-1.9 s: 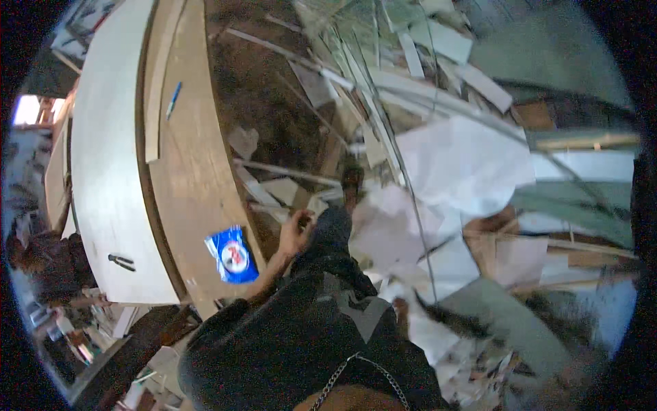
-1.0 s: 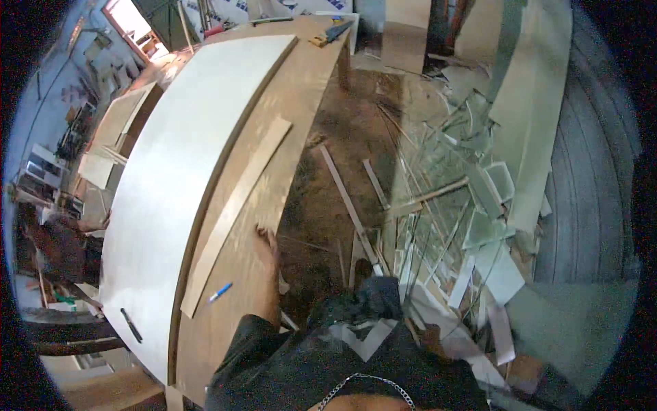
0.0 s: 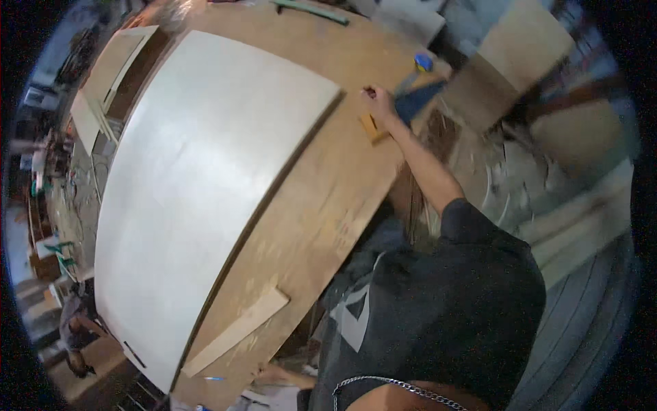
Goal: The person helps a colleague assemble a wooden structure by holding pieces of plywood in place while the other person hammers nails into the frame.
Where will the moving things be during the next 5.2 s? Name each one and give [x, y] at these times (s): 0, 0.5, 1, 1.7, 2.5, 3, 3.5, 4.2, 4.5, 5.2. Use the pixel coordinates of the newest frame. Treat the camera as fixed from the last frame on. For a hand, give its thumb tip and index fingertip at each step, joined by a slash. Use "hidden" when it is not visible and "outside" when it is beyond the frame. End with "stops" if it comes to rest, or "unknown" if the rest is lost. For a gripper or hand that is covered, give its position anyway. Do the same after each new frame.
claw hammer with yellow and black handle: hidden [314, 21] [302, 18] outside [175, 304] [169, 371] [144, 363] [122, 375] stops
large white plywood sheet: [195, 175] [195, 175] [195, 175] [195, 175] [195, 175] [195, 175] [195, 175] [195, 175] [195, 175] [131, 366]
left hand: [263, 347]/[257, 352] [361, 324]/[363, 326] [360, 303]/[357, 307] [384, 315]/[387, 312] [364, 356]/[363, 356] [349, 376]/[351, 372] outside outside outside [176, 374]/[176, 371]
right hand: [362, 91]/[364, 88] [333, 40]/[336, 30] [324, 36]/[328, 32] outside [200, 284]/[198, 276] [174, 368]/[175, 365] [149, 359]/[146, 353] [167, 377]/[160, 375] [165, 372]/[159, 372] [155, 365]/[146, 361]

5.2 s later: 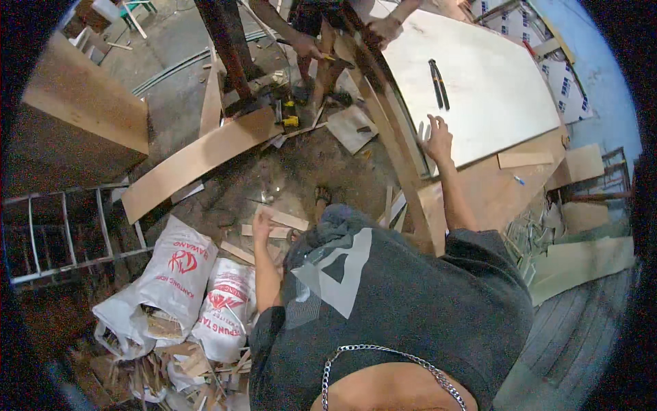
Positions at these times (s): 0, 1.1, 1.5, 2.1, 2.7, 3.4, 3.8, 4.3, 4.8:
large white plywood sheet: [483, 92] [468, 73] [467, 69] [468, 79] [463, 76] [469, 81] [471, 81] [462, 74] [470, 80]
left hand: [267, 210]/[266, 207] [245, 219]/[247, 220] [256, 225]/[256, 227] [412, 136]/[385, 134] [407, 132]/[382, 130] [413, 131]/[388, 129] [412, 129]/[387, 125] [399, 131]/[382, 128] [407, 130]/[379, 116]
right hand: [421, 132]/[431, 114] [430, 133]/[427, 103] [432, 133]/[431, 102] [425, 134]/[423, 104] [423, 131]/[421, 98] [429, 128]/[426, 97] [430, 127]/[427, 96] [424, 127]/[420, 94] [429, 127]/[425, 96]

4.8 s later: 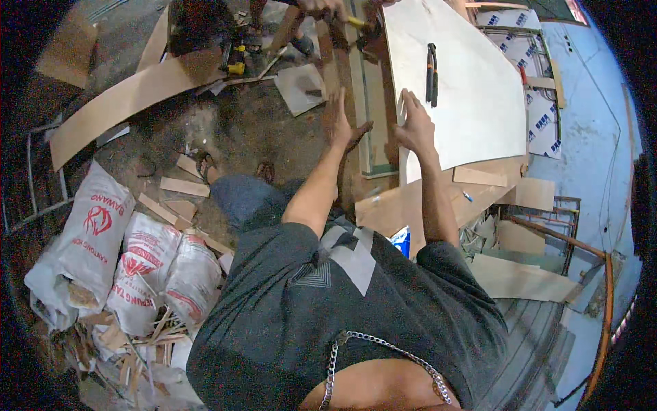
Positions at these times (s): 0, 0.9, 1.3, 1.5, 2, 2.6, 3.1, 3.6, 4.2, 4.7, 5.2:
large white plywood sheet: [464, 87] [464, 99] [459, 87] [463, 88] [465, 90] [465, 92] [463, 84] [460, 77] [462, 76] [462, 74] [460, 70]
left hand: [365, 114]/[336, 88] [362, 115]/[356, 110] [367, 113]/[328, 84] [370, 116]/[330, 88] [367, 117]/[342, 90] [368, 117]/[354, 94] [368, 118]/[356, 96] [367, 118]/[351, 96] stops

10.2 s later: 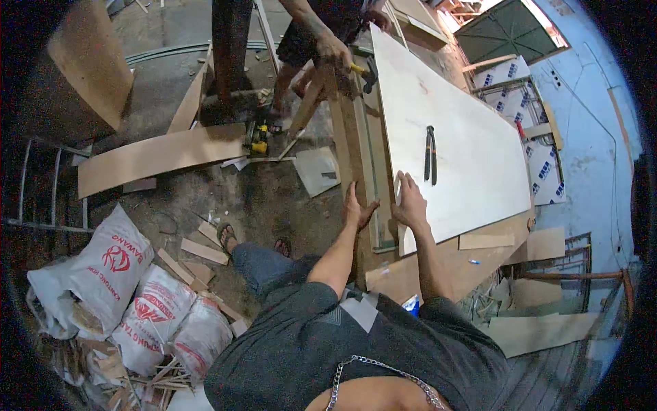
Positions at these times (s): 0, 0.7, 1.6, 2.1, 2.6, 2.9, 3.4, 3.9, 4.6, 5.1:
large white plywood sheet: [457, 154] [462, 162] [460, 164] stops
left hand: [378, 199]/[354, 177] [380, 198]/[356, 176] [384, 199]/[356, 175] [379, 201]/[363, 175] [379, 200]/[370, 177] [376, 201]/[366, 174] [370, 230]/[359, 214] [379, 232]/[363, 212] [384, 233]/[368, 214] [384, 230]/[362, 200]

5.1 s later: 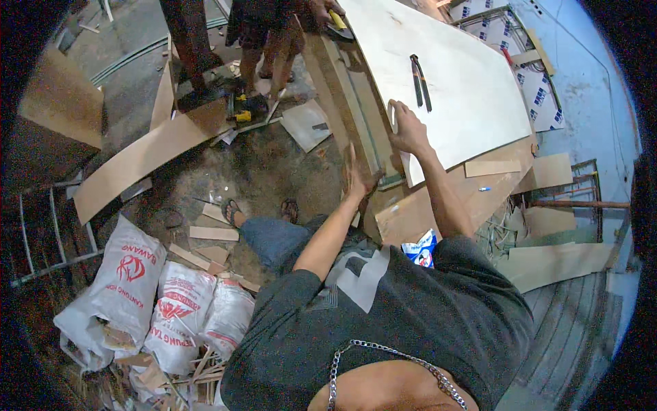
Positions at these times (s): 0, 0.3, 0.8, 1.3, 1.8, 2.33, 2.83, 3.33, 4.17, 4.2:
large white plywood sheet: [450, 87] [451, 84] [442, 76] [451, 88] [455, 87] [451, 79] [473, 102] [474, 105] [456, 100] [456, 100]
left hand: [383, 165]/[353, 139] [382, 168]/[353, 139] [373, 164]/[349, 144] [380, 170]/[351, 144] [374, 169]/[347, 143] [350, 155]/[326, 147] [360, 164]/[333, 149] [363, 170]/[345, 158] [374, 163]/[340, 153] [374, 163]/[340, 153]
right hand: [394, 132]/[394, 102] [394, 131]/[396, 99] [387, 147]/[392, 115] [405, 175]/[412, 145] [408, 173]/[410, 142] [397, 162]/[399, 133] [390, 160]/[403, 139] [402, 168]/[411, 144] stops

